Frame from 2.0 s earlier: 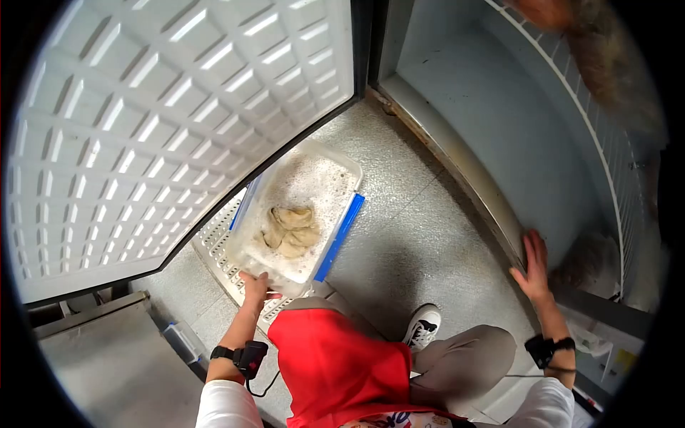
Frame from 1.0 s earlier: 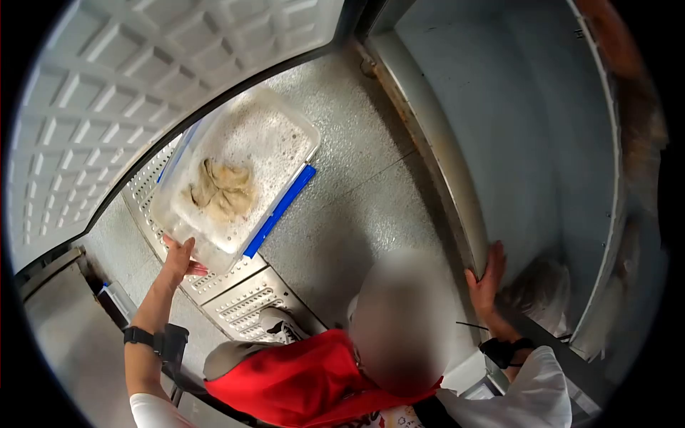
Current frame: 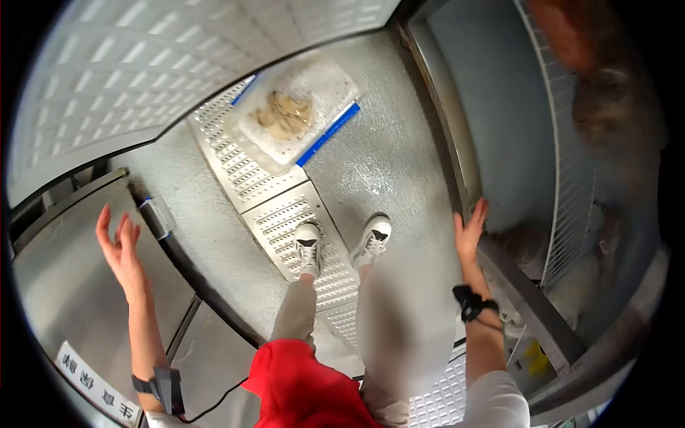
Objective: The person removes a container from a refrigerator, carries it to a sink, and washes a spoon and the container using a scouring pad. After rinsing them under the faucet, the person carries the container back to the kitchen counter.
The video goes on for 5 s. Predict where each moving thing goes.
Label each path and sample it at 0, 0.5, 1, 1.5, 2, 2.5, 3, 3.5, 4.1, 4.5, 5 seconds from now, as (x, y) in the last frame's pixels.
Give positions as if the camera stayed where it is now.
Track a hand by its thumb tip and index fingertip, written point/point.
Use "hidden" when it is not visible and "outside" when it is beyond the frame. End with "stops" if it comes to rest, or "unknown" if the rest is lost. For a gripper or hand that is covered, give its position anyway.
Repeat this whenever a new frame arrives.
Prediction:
steel refrigerator door, left-hinged: (150, 64) (150, 64) (199, 19) (220, 94) (384, 210) (501, 169) (498, 131) stops
steel refrigerator door, right-hinged: hidden hidden (435, 415) (435, 415) (436, 414) (435, 418) (433, 421) outside hidden hidden hidden
right hand: (459, 214)/(476, 200) (474, 382)/(467, 379) outside outside outside outside outside outside unknown

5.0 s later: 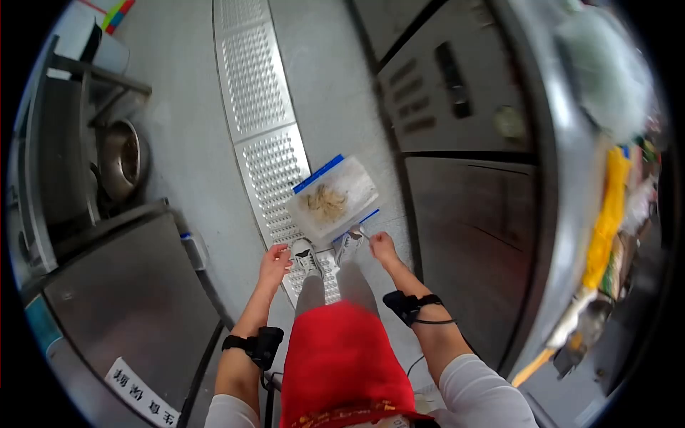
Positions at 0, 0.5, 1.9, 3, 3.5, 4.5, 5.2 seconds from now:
clear plastic container with blue clips, soapy: (333, 200) (336, 202) (94, 91) (32, 175) (62, 183) (68, 202) (70, 205)
metal spoon: (362, 233) (342, 188) hidden hidden hidden hidden hidden
left hand: (289, 252)/(288, 247) (296, 222)/(287, 221) unknown
right hand: (369, 237)/(370, 241) (371, 180)/(375, 175) unknown

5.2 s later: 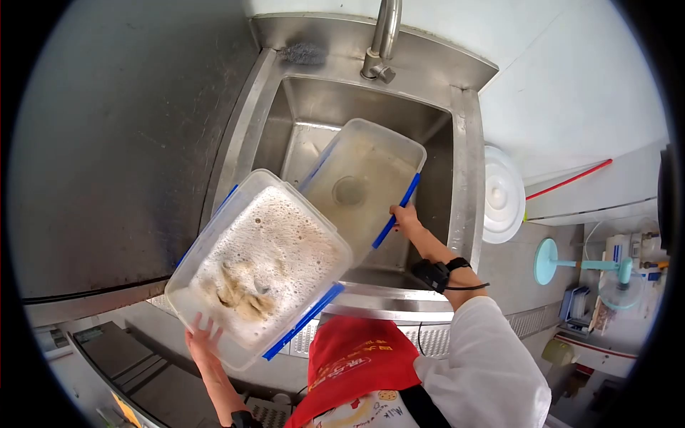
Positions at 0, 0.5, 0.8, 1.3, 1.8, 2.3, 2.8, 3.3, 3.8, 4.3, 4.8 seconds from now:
clear plastic container with blue clips, soapy: (259, 267) (255, 270) (253, 273) (249, 276) (245, 282) (248, 277) (236, 266) (249, 272) (260, 266) (303, 268) (326, 224)
clear plastic container with blue clips: (364, 184) (366, 183) (373, 190) (379, 192) (405, 150) (460, 176) (534, 176) (504, 222) (521, 211) stops
left hand: (204, 329)/(194, 315) (199, 333)/(194, 319) (199, 334)/(191, 317) (201, 333)/(194, 319) (202, 334)/(193, 315) (202, 334)/(192, 314) (206, 339)/(196, 324) (214, 358)/(209, 350) (203, 333)/(208, 336) (205, 303)/(204, 280) (230, 216)/(234, 196)
right hand: (391, 209)/(394, 206) (377, 176)/(387, 167) (369, 180)/(360, 154) (349, 190)/(319, 164) (396, 195)/(316, 166) (555, 217)/(551, 183) (577, 220)/(579, 216) (504, 244)/(503, 244) (526, 217)/(519, 211) (404, 242)/(392, 229) (421, 239)/(422, 233)

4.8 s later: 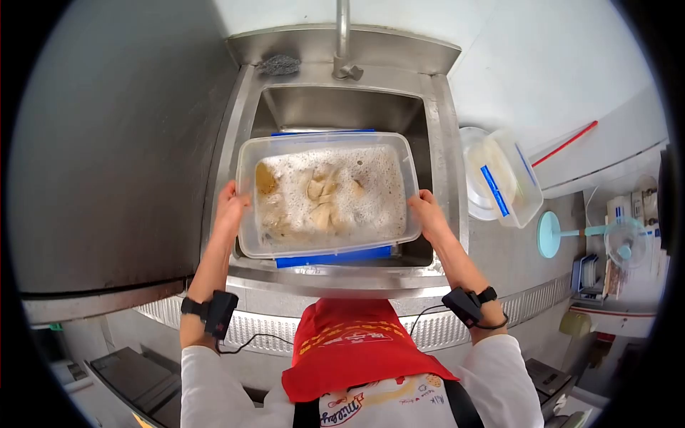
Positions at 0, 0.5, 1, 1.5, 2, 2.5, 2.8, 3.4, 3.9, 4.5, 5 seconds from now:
metal spoon: hidden hidden hidden hidden hidden hidden hidden hidden hidden (316, 192) (296, 204)
beige cleaning cloth: (322, 200) (322, 200) (322, 200) (315, 204) (331, 188) (323, 200) (322, 205) (300, 196) (302, 194) (301, 194) (317, 209)
left hand: (248, 199)/(249, 183) (275, 192)/(272, 190) (284, 198)/(277, 196) (311, 189)/(307, 201) (307, 195)/(306, 197) (309, 196)/(301, 203) (306, 195)/(301, 205) (296, 213)/(294, 206) (307, 209)/(300, 203) (319, 195)/(322, 198) (297, 208)/(300, 203)
right hand: (408, 201)/(410, 197) (385, 215)/(385, 216) (376, 209)/(383, 208) (320, 213)/(321, 213) (359, 176)/(354, 178) (346, 218)/(349, 217) (340, 215)/(346, 209) (335, 211)/(331, 201) (356, 210)/(355, 204) (326, 204)/(325, 203) (331, 219)/(330, 217)

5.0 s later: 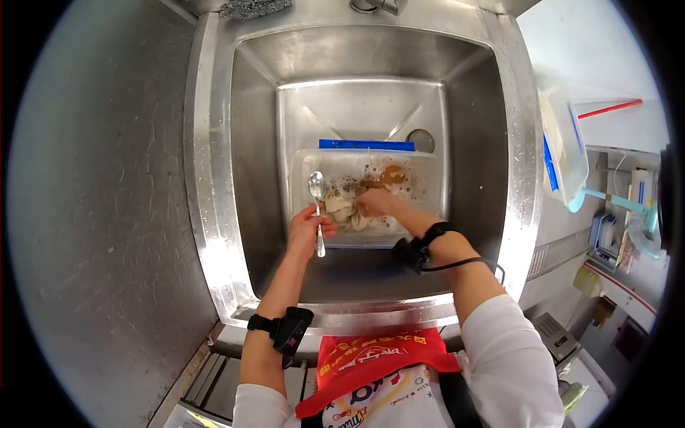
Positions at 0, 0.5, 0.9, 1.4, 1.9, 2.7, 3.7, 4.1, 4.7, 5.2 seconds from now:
metal spoon: (318, 209) (332, 206) (344, 204) (351, 209) (333, 198) (352, 201) (356, 210) (355, 199) (350, 197) (360, 197)
beige cleaning cloth: (347, 209) (355, 196) (367, 180) (369, 179) (372, 198) (381, 181) (373, 182) (363, 186) (369, 185) (361, 181)
left hand: (320, 217)/(323, 205) (349, 216)/(354, 214) (342, 219)/(349, 213) (348, 219)/(357, 220) (329, 209)/(335, 212) (347, 214)/(355, 217) (355, 215)/(361, 224) (355, 205)/(360, 213) (351, 199)/(360, 207) (335, 188)/(336, 184)
right hand: (364, 211)/(363, 208) (354, 196)/(352, 189) (375, 175)/(379, 167) (370, 185)/(372, 173) (378, 203)/(375, 190) (381, 172)/(382, 167) (374, 168)/(381, 162) (353, 190)/(357, 176) (368, 178)/(359, 176) (361, 188)/(353, 172)

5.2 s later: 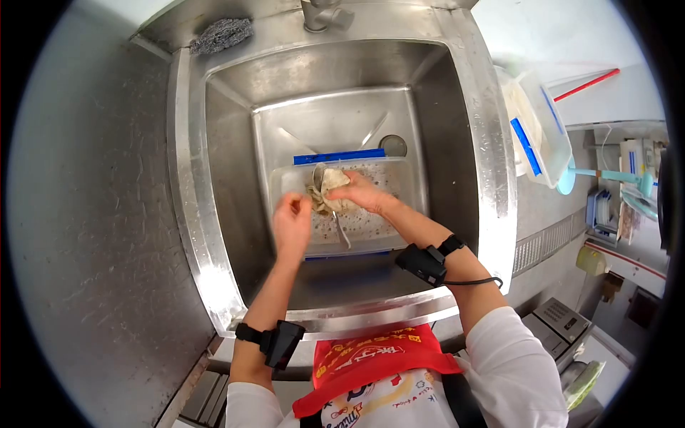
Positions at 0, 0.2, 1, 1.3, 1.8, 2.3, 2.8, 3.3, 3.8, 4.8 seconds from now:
metal spoon: (330, 205) (327, 214) (327, 203) (326, 213) (324, 223) (303, 209) (305, 211) (287, 189) (253, 174) (220, 203)
beige cleaning cloth: (331, 190) (327, 199) (357, 214) stops
steel wool scouring pad: (222, 35) (222, 35) (222, 35) (222, 35) (222, 35) (222, 35) (222, 35) (222, 35) (222, 35) (248, 32)
left hand: (307, 199)/(307, 196) (311, 188)/(313, 186) (293, 193)/(297, 190) (293, 206)/(302, 206) (306, 219)/(306, 211) (313, 218)/(317, 209) (310, 218)/(313, 207) (288, 198)/(298, 188) (259, 206)/(259, 190) (236, 239)/(230, 220)
right hand: (329, 196)/(322, 183) (324, 211)/(317, 199) (353, 199)/(341, 203) (364, 217)/(352, 217) (362, 226)/(352, 228) (326, 221)/(321, 236) (331, 231)/(323, 240) (301, 225)/(301, 233) (300, 160)/(299, 162) (235, 47)/(235, 32)

